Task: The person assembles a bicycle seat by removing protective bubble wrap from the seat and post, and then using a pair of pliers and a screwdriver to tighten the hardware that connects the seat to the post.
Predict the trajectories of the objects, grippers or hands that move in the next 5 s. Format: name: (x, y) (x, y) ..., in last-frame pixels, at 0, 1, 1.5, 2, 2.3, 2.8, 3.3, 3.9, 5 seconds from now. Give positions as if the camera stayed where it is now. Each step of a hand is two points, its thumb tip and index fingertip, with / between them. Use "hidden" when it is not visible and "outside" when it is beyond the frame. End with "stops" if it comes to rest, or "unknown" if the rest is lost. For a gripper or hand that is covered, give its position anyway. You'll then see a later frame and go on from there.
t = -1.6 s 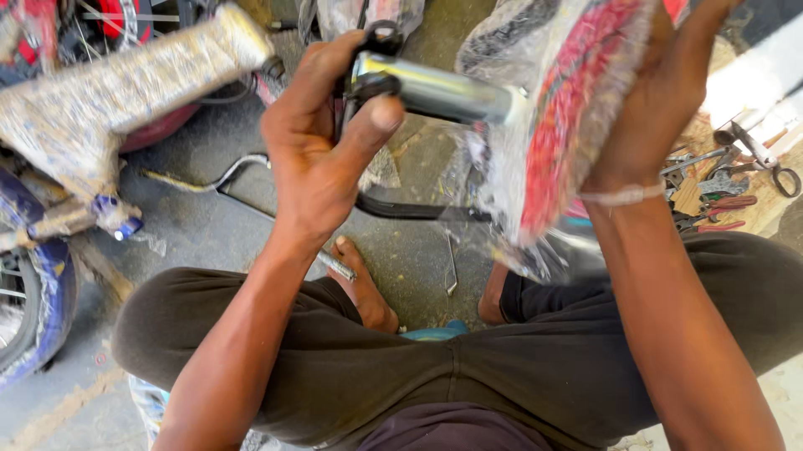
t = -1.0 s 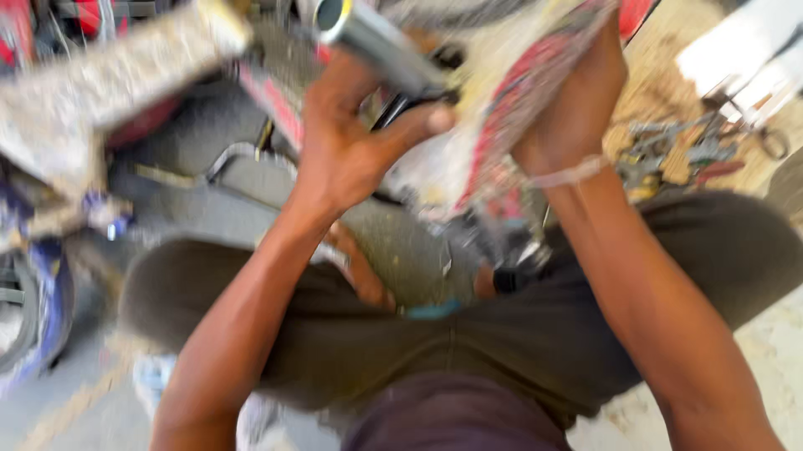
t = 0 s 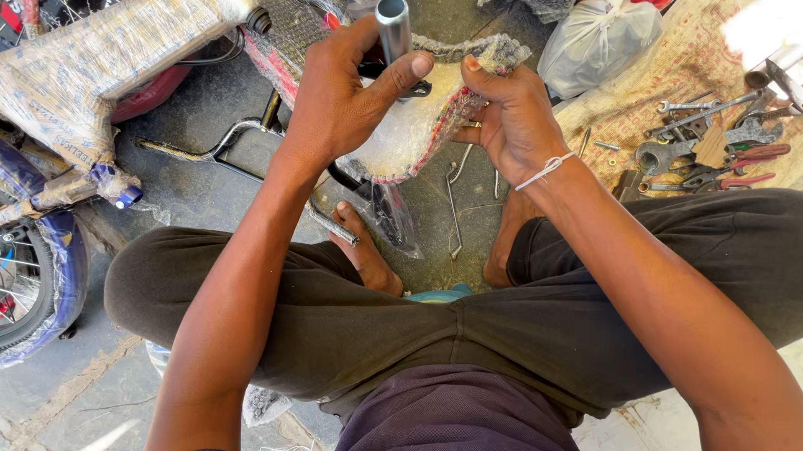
bubble-wrapped bicycle seat with post and backrest: (408, 115) (417, 118) (410, 110) (403, 119) (400, 138) (407, 148) (412, 140) (417, 100) (400, 110)
silver tongue-and-groove pliers: (479, 157) (479, 157) (477, 117) (321, 110) (392, 167) (426, 160) (448, 160) (492, 112) (483, 149)
left hand: (428, 64)/(410, 52) (418, 60)/(396, 54) (407, 68)/(379, 61) (410, 85)/(374, 78) (411, 107)/(383, 98) (422, 132)/(396, 115) (430, 134)/(409, 108) (405, 78)/(378, 75) (402, 80)/(371, 79)
right hand: (470, 61)/(455, 63) (500, 94)/(515, 88) (478, 135)/(496, 127) (596, 50)/(545, 82) (515, 198)/(478, 191) (507, 204)/(485, 215) (467, 251)/(490, 260) (495, 133)/(508, 155) (615, 132)/(623, 126)

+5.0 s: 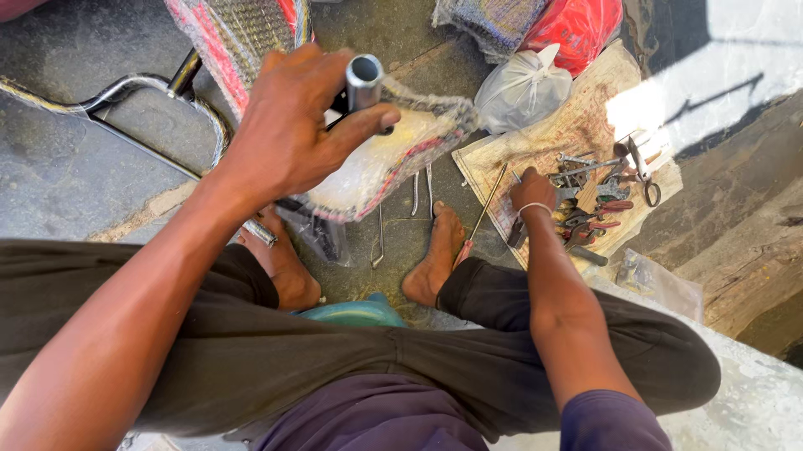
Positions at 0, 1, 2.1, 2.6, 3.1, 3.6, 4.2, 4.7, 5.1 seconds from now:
bubble-wrapped bicycle seat with post and backrest: (383, 150) (391, 164) (392, 167) (425, 191) (399, 155) (406, 186) (389, 215) (394, 222) (397, 220)
short silver bolt: hidden (414, 87) (399, 130) (421, 141) hidden hidden (432, 236) (429, 254) (431, 253)
left hand: (394, 122)/(355, 105) (417, 125)/(381, 97) (415, 130)/(393, 96) (425, 217)/(403, 183) (390, 151)/(362, 133) (395, 205)/(379, 171) (391, 283)/(406, 252) (398, 283)/(413, 250) (385, 276)/(411, 244)
right hand: (519, 184)/(526, 180) (426, 62)/(428, 65) (413, 95)/(399, 90) (446, 220)/(447, 209) (481, 94)/(489, 97) (371, 155)/(379, 145) (422, 214)/(420, 196) (425, 239)/(417, 227) (439, 244)/(419, 233)

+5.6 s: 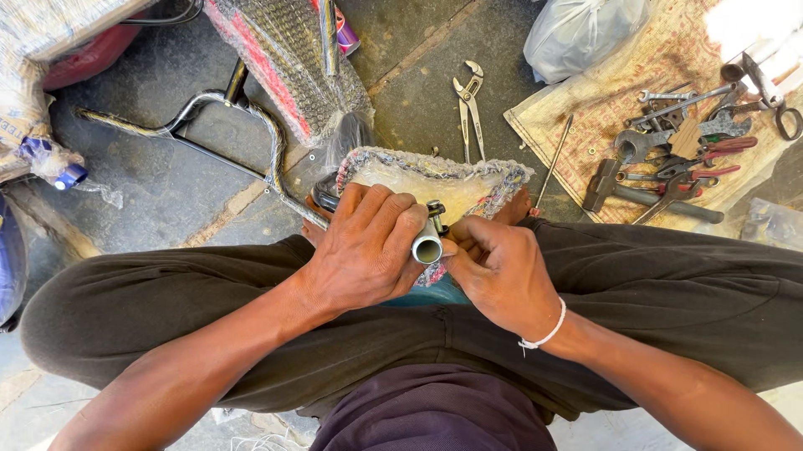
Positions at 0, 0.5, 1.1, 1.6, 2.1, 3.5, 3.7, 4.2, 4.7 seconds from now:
bubble-wrapped bicycle seat with post and backrest: (433, 200) (431, 198) (440, 198) (405, 139) (405, 120) (386, 71) (391, 75) (376, 80) (348, 105)
short silver bolt: (437, 218) (434, 216) (442, 227) (393, 127) (387, 114) (370, 53) (376, 60) (360, 60) (329, 80)
left hand: (415, 252)/(422, 211) (420, 250)/(421, 209) (418, 239)/(432, 197) (385, 106)/(361, 104) (376, 87)/(353, 86) (359, 19)/(327, 32) (365, 23)/(335, 34) (348, 30)/(329, 37) (327, 50)/(297, 50)
right hand: (442, 248)/(452, 252) (440, 242)/(434, 264) (442, 240)/(432, 259) (623, 130)/(631, 121) (565, 145)/(569, 138) (552, 130)/(555, 126) (566, 117)/(566, 109) (560, 121)/(561, 108) (749, 14)/outside

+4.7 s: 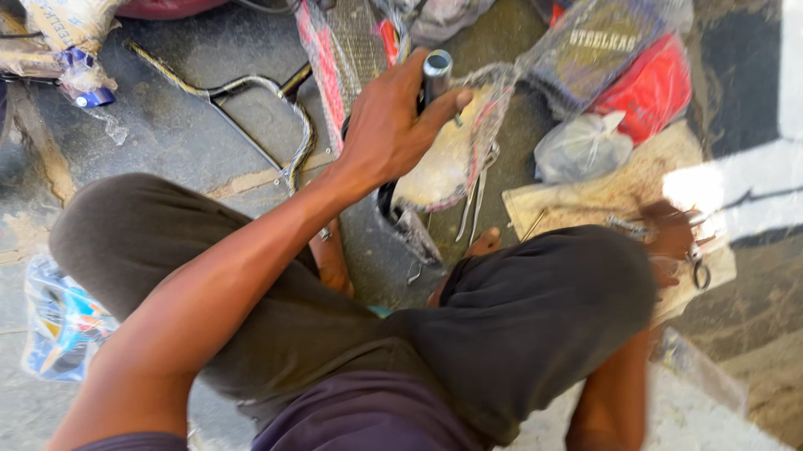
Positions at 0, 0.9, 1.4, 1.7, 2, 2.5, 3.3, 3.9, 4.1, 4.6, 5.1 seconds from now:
bubble-wrapped bicycle seat with post and backrest: (454, 140) (430, 144) (440, 144) (449, 141) (445, 135) (445, 140) (449, 144) (456, 110) (476, 125) (443, 124) (444, 127)
short silver bolt: (457, 116) (454, 121) (452, 124) (454, 124) (450, 116) (448, 119) (459, 124) (453, 75) (461, 84) (441, 100) (440, 101)
left hand: (464, 95)/(431, 85) (455, 88)/(419, 71) (459, 94)/(425, 74) (459, 96)/(425, 80) (459, 93)/(427, 76) (457, 92)/(426, 80) (466, 102)/(437, 83) (448, 44)/(433, 43) (452, 32)/(443, 38) (447, 62)/(425, 55) (444, 73)/(411, 83)
right hand: (737, 188)/(759, 171) (447, 128)/(450, 114) (446, 130)/(461, 124) (457, 140)/(474, 117) (450, 154)/(471, 124) (453, 144)/(466, 116) (461, 143)/(478, 129) (566, 97)/(538, 87) (504, 103)/(509, 64) (472, 120)/(478, 83) (475, 120)/(471, 84)

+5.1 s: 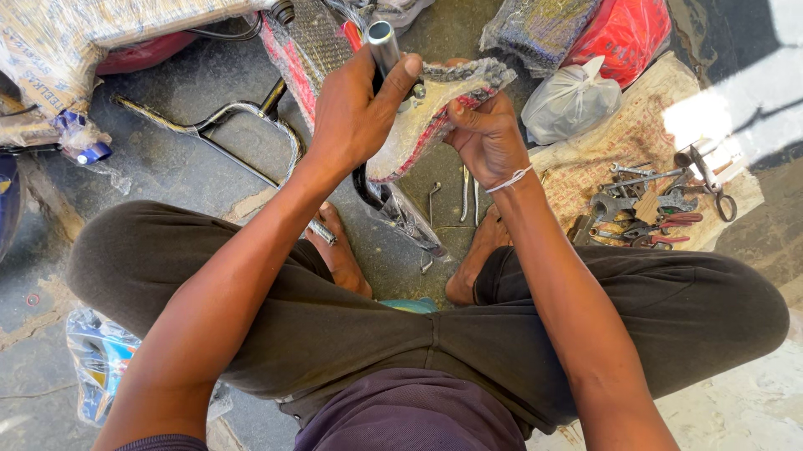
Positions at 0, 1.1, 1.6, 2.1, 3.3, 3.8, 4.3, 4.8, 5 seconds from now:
bubble-wrapped bicycle seat with post and backrest: (427, 115) (361, 113) (425, 167) (413, 165) (419, 174) (421, 177) (423, 159) (425, 139) (425, 139)
short silver bolt: (418, 91) hidden hidden hidden hidden hidden hidden (433, 119) (430, 119)
right hand: (455, 102)/(445, 69) (461, 182)/(447, 179) (477, 119)/(467, 156) (476, 116)/(465, 151) (502, 178)/(494, 181) (489, 190)/(479, 169) (594, 160)/(583, 157) (501, 116)/(486, 112) (489, 119)/(473, 111)

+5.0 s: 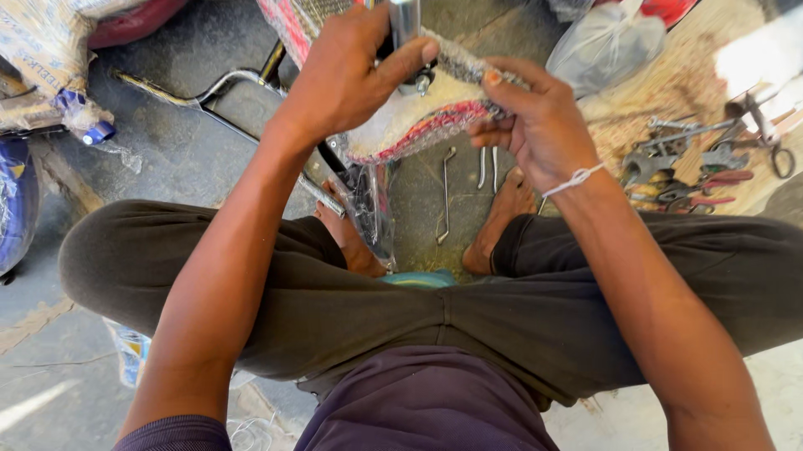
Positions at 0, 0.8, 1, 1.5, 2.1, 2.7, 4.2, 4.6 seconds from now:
double-ended ring spanner: (445, 194) (445, 194) (445, 194) (445, 194) (591, 25) (521, 96) (516, 86) (492, 60)
left hand: (429, 49)/(394, 44) (437, 58)/(407, 56) (439, 65)/(407, 59) (437, 48)/(403, 48) (435, 42)/(402, 51) (428, 49)/(396, 48) (440, 46)/(407, 44) (439, 55)/(400, 58)
right hand: (493, 78)/(476, 68) (491, 77)/(475, 75) (491, 75)/(473, 74) (444, 162)/(461, 164) (497, 88)/(511, 75) (474, 117)/(486, 104) (473, 113)/(492, 100) (486, 66)/(497, 52)

